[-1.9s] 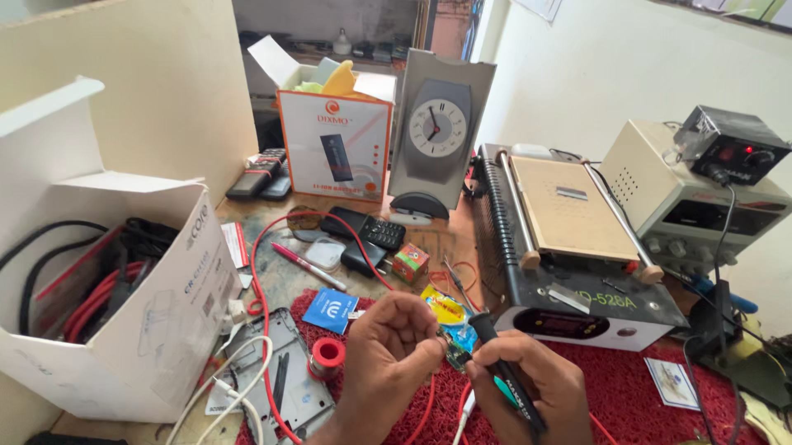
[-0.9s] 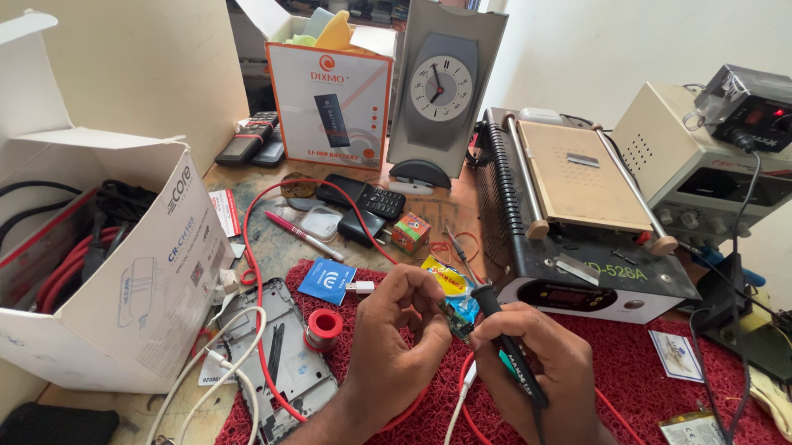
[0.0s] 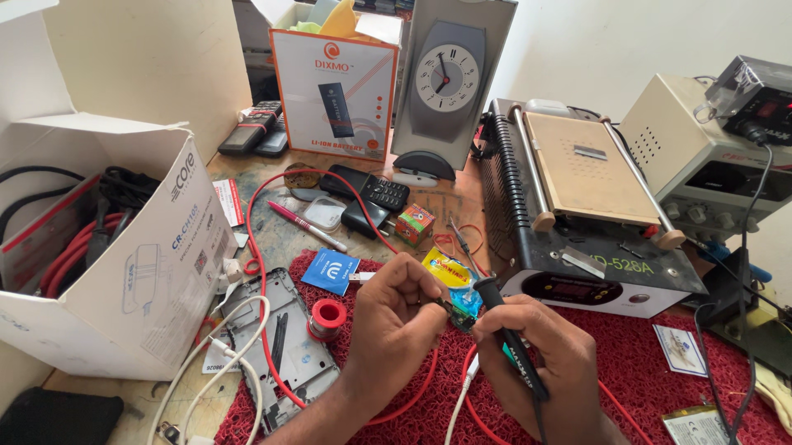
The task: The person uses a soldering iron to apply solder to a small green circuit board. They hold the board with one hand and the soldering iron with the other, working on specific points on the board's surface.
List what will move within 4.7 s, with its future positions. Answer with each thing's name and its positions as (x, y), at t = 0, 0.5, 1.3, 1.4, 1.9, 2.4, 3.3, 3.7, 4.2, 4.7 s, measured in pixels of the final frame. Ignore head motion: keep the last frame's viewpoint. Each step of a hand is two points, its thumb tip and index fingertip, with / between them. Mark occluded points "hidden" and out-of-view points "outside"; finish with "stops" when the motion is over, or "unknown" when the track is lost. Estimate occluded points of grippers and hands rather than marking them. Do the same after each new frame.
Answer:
black soldering iron: (504, 326) (501, 325) (532, 294) (534, 293) (537, 285) stops
small green circuit board: (457, 315) (458, 323) (487, 304) (491, 305) (495, 305) (492, 305) (490, 305) (492, 305) (499, 309) (497, 318)
left hand: (441, 308)/(434, 295) (441, 312)/(436, 287) (474, 314)/(470, 292) (478, 314)/(474, 294) (476, 313)/(462, 301) (478, 314)/(463, 306) (477, 316)/(461, 306) (478, 316)/(461, 307) (471, 325)/(465, 311) (466, 317)/(474, 348)
right hand: (481, 331)/(486, 322) (477, 335)/(486, 327) (523, 311)/(528, 293) (529, 309)/(533, 290) (538, 301)/(538, 284) (541, 297)/(538, 283) (541, 295)/(539, 283) (542, 295)/(539, 283) (541, 299)/(543, 280) (530, 305)/(537, 286)

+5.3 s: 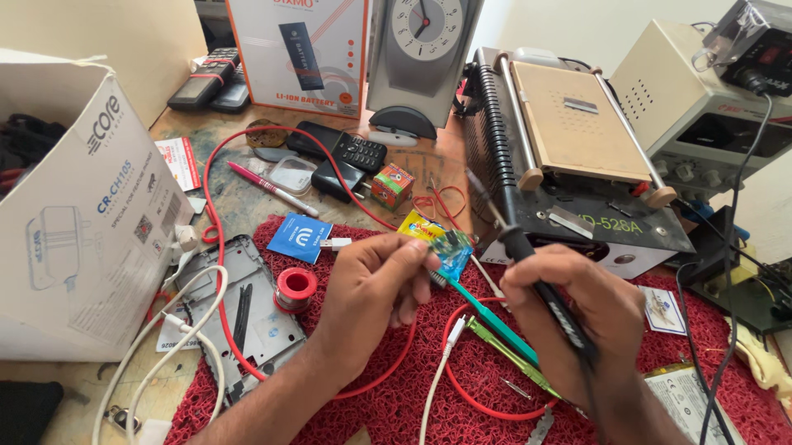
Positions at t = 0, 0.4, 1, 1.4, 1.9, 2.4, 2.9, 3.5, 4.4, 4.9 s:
black soldering iron: (530, 266) (545, 268) (549, 240) (551, 243) (548, 246) (541, 248) (560, 254) (552, 281) (529, 296) (529, 298)
small green circuit board: (447, 245) (425, 216) (475, 250) (488, 269) (482, 267) (478, 271) (449, 248) (439, 244) stops
left hand: (417, 247)/(434, 270) (403, 235)/(423, 238) (442, 274)/(444, 259) (456, 290)/(461, 275) (458, 291)/(456, 261) (464, 295)/(463, 268) (430, 254)/(435, 262) (423, 247)/(426, 256) stops
right hand: (511, 280)/(517, 272) (560, 287)/(558, 243) (533, 259)/(532, 238) (528, 261)/(534, 240) (520, 264)/(531, 245) (514, 267)/(527, 249) (563, 251)/(555, 225) (551, 283)/(554, 261) (525, 298)/(534, 276) (527, 302)/(533, 279)

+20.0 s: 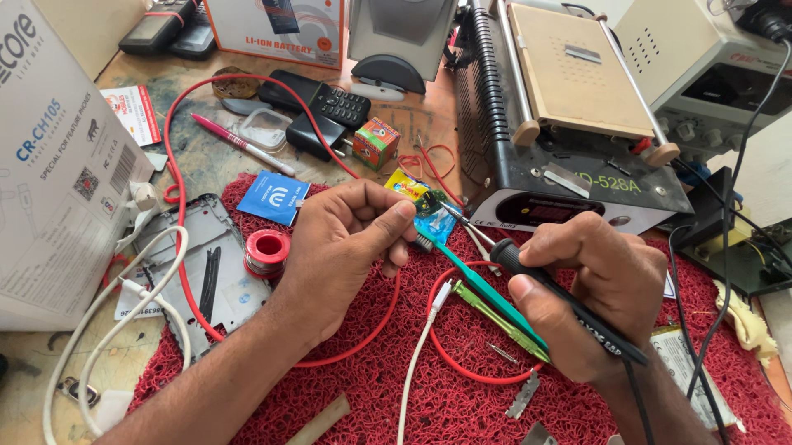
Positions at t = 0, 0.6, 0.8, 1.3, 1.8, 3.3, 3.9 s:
black soldering iron: (531, 272) (531, 272) (532, 273) (540, 271) (591, 254) (568, 261) (559, 264)
small green circuit board: (427, 203) (427, 203) (428, 206) (428, 209) (425, 214) (432, 218) (430, 220)
left hand: (406, 208)/(408, 214) (406, 208)/(408, 215) (407, 209)/(409, 217) (408, 211)/(410, 219) (415, 219)/(411, 212) (425, 235)/(430, 204) (420, 230)/(429, 209)
right hand: (526, 279)/(536, 255) (528, 280)/(536, 256) (531, 281)/(536, 258) (537, 277)/(541, 256) (596, 254)/(597, 237) (579, 261)/(574, 252) (566, 267)/(565, 251)

